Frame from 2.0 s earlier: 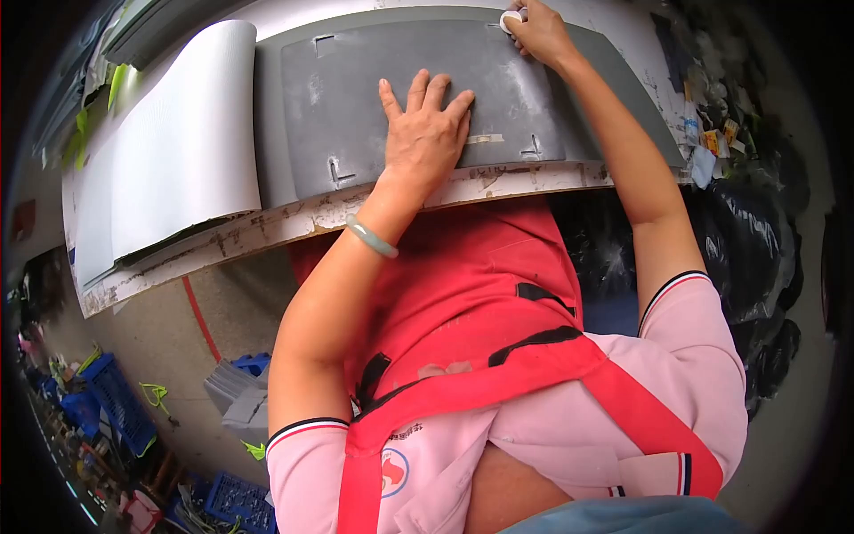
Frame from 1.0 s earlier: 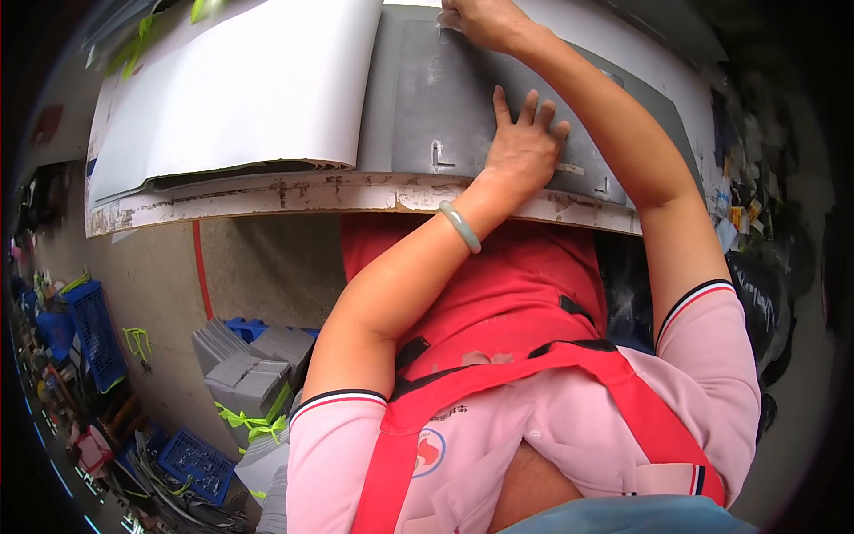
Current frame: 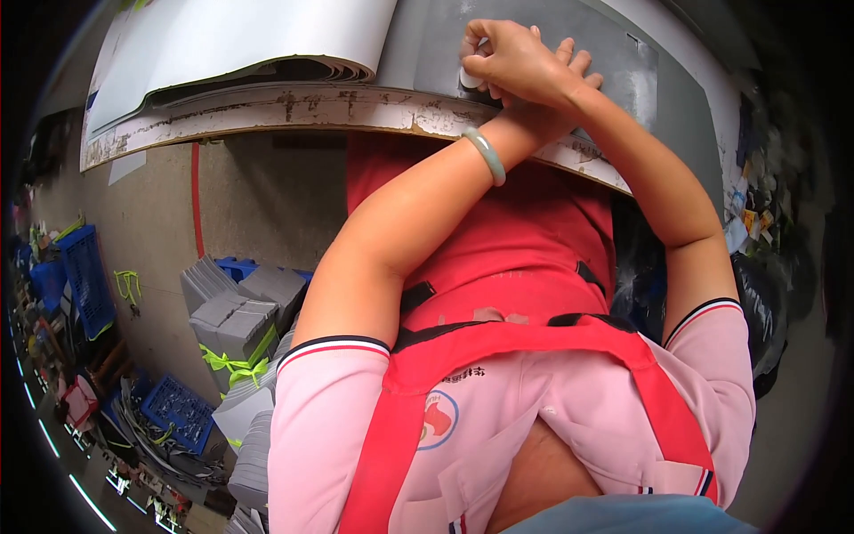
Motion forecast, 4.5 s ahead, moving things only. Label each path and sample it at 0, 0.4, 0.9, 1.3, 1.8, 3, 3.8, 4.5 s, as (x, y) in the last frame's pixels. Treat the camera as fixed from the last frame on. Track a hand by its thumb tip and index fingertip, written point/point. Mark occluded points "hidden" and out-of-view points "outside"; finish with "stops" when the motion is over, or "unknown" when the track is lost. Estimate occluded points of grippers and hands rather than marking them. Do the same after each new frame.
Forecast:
round white chalk: (471, 76) (468, 75) (494, 58) (653, 74) hidden hidden hidden hidden
gray slotted template: (544, 56) (544, 56) (544, 56) (547, 62) (571, 44) (549, 53) (548, 59) (611, 54)
gray sheet with white backing: (678, 113) (678, 113) (678, 113) (678, 113) (678, 113) (678, 113) (564, 106) (508, 84)
left hand: (592, 102)/(597, 75) (585, 98)/(590, 71) (586, 100)/(593, 76) (580, 87)/(580, 76) (592, 168)/(606, 155) (552, 121)/(556, 111) (500, 100)/(513, 97) (646, 151)/(657, 144)
right hand: (463, 63)/(468, 64) (469, 73)/(474, 61) (503, 63)/(500, 43) (652, 73)/(651, 75) (691, 86)/(681, 66) (663, 64)/(649, 49) (661, 63)/(648, 49) (715, 99)/(696, 77)

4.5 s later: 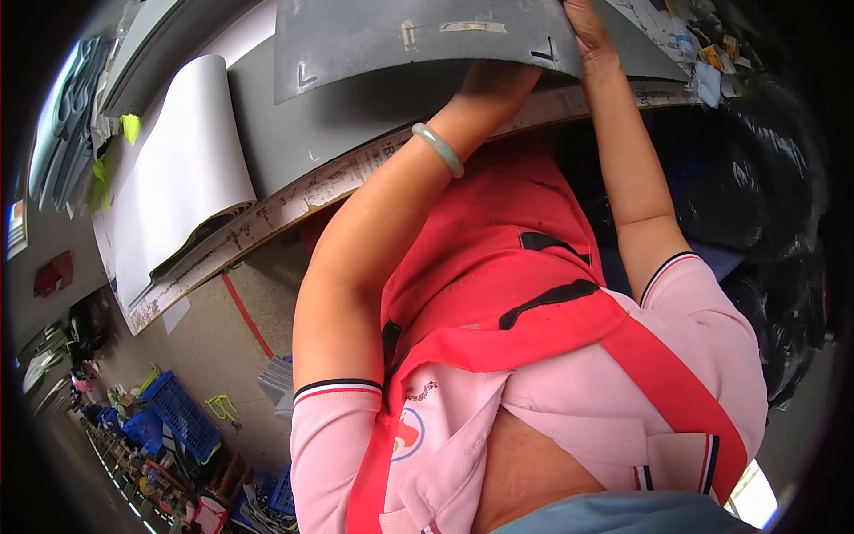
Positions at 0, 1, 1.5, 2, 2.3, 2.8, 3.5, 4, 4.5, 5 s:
round white chalk: hidden outside outside hidden hidden hidden outside (504, 70) (516, 72) (491, 17)
gray slotted template: (427, 19) (427, 20) (418, 56) (397, 82) (399, 85) (392, 84) (389, 77) stops
gray sheet with white backing: (387, 107) (194, 168) (189, 175) stops
left hand: (534, 72)/(540, 57) (152, 251)/(152, 265) (256, 161)/(251, 148) (334, 163)/(330, 148) (334, 159)/(329, 150) (330, 166)/(326, 155) (421, 82)/(410, 83) (414, 71)/(411, 51) stops
right hand: outside outside outside (488, 1)/(496, 7) (487, 0)/(495, 5) (476, 3)/(485, 7) (492, 3)/(499, 7) (509, 73)/(500, 68) (512, 75)/(512, 63) (487, 18)/(495, 26)

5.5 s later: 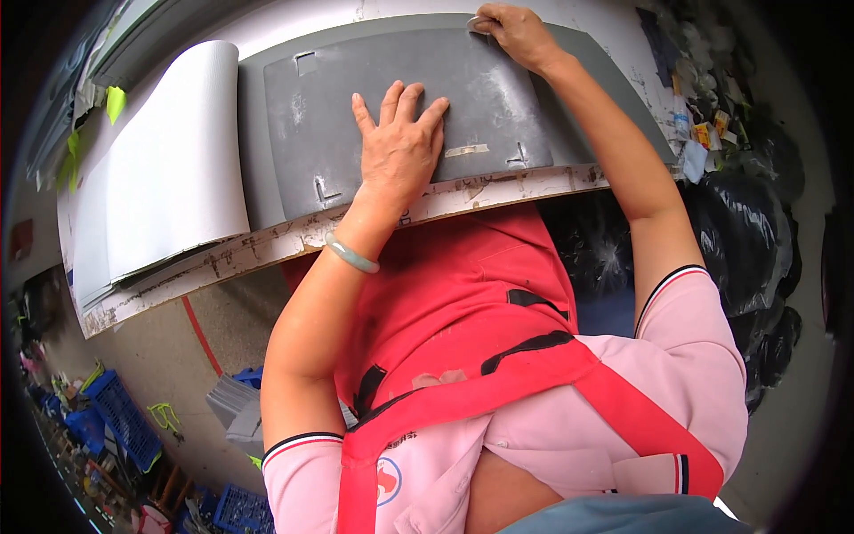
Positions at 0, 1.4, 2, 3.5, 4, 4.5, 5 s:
round white chalk: (478, 24) (301, 50) (313, 54) (313, 167) (537, 50) hidden hidden
gray slotted template: (406, 109) (406, 109) (406, 109) (406, 109) (420, 94) (418, 58) (415, 81)
gray sheet with white backing: (571, 120) (571, 120) (571, 120) (571, 120) (571, 120) (571, 120) (439, 140)
left hand: (438, 125)/(441, 102) (447, 121)/(447, 96) (449, 118)/(448, 95) (441, 115)/(430, 83) (441, 115)/(439, 95) (451, 186)/(461, 163) (387, 174)/(397, 158)
right hand: (477, 24)/(482, 25) (297, 50)/(305, 45) (315, 42)/(315, 47) (332, 160)/(336, 139) (529, 42)/(529, 44) (566, 39)/(550, 28) (535, 38)/(512, 28)

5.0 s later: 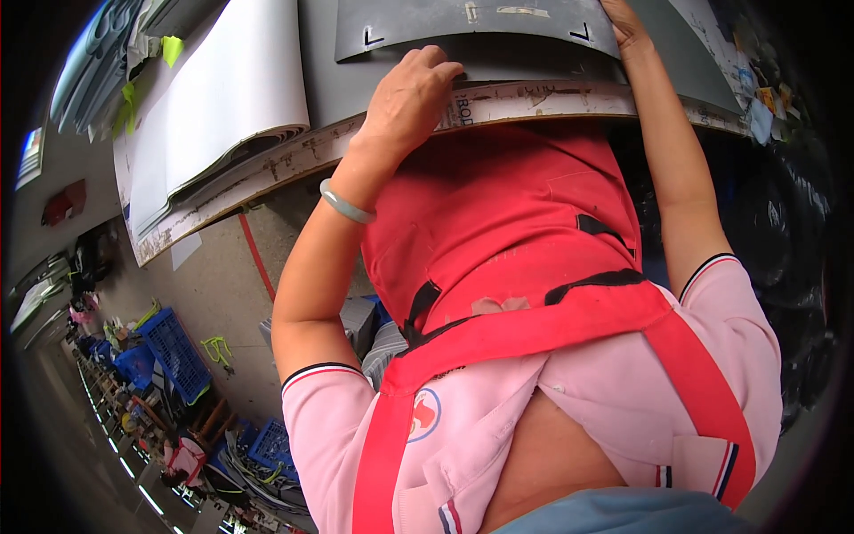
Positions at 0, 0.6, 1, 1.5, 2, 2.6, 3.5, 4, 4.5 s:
gray slotted template: (474, 11) outside outside outside (474, 28) (466, 40) (467, 38) (466, 35) (464, 31)
gray sheet with white backing: (500, 59) (403, 98) (306, 18) (227, 96) stops
left hand: (447, 83)/(457, 68) (607, 19)/(610, 10) outside (171, 180)/(171, 196) (268, 89)/(262, 77) (394, 105)/(388, 93) (392, 105)/(385, 97) (429, 86)/(419, 74) (502, 37)/(496, 31)
right hand: outside outside outside outside outside outside outside outside outside/(583, 6)

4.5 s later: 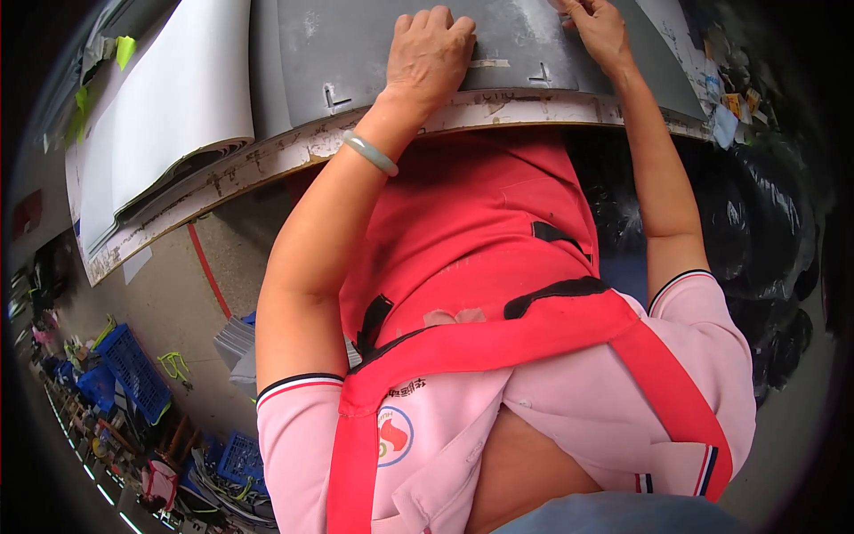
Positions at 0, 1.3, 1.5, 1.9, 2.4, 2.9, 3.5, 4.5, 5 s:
round white chalk: (558, 4) (561, 3) outside outside outside outside outside (364, 80) (355, 82)
left hand: (478, 38)/(471, 32) (474, 38)/(483, 16) (477, 44)/(487, 21) (477, 41)/(483, 19) (479, 41)/(486, 18) (489, 42)/(493, 21) (492, 40)/(494, 18) (501, 43)/(493, 14) (502, 42)/(494, 14)
right hand: (564, 4)/(566, 13) (550, 1)/(553, 2) outside outside outside outside outside (352, 73)/(363, 69) (352, 90)/(352, 76)

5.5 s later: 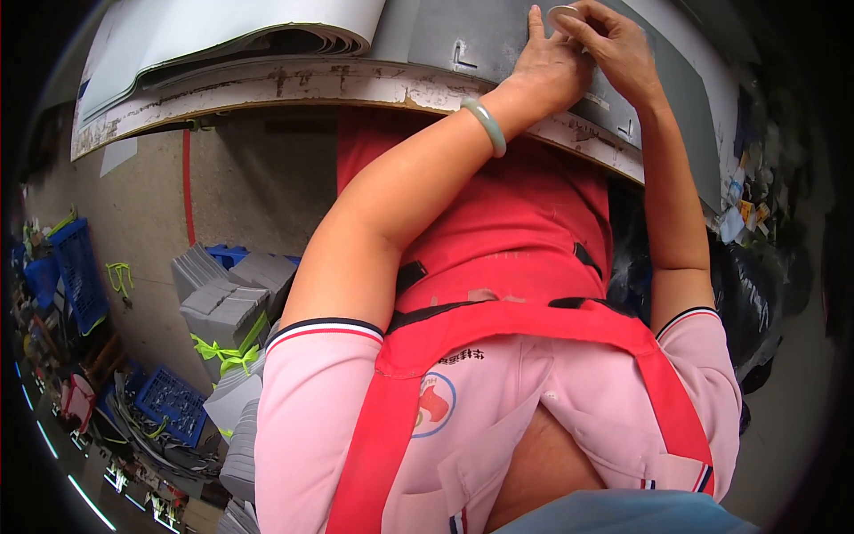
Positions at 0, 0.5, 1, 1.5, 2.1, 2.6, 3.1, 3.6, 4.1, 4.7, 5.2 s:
round white chalk: (564, 19) (658, 59) hidden hidden hidden hidden hidden hidden hidden hidden hidden
gray slotted template: (536, 37) (545, 45) (546, 22) (573, 48) (533, 33) (579, 64) outside outside outside (529, 29) (540, 25)
left hand: (592, 68)/(595, 49) (587, 66)/(597, 53) (533, 97)/(543, 76) (522, 83)/(524, 73) (543, 93)/(544, 82) (542, 101)/(544, 87) (535, 85)/(541, 90) (557, 106)/(554, 92) (560, 102)/(556, 95) (594, 123)/(597, 118) (538, 84)/(566, 80)
right hand: (571, 24)/(569, 21) (659, 61)/(650, 60) (660, 46)/(647, 32) (658, 46)/(648, 36) (650, 44)/(641, 36) (649, 43)/(641, 38) (652, 46)/(644, 42) (651, 46)/(644, 41) (660, 48)/(651, 42) (650, 43)/(642, 39) (651, 43)/(641, 37)

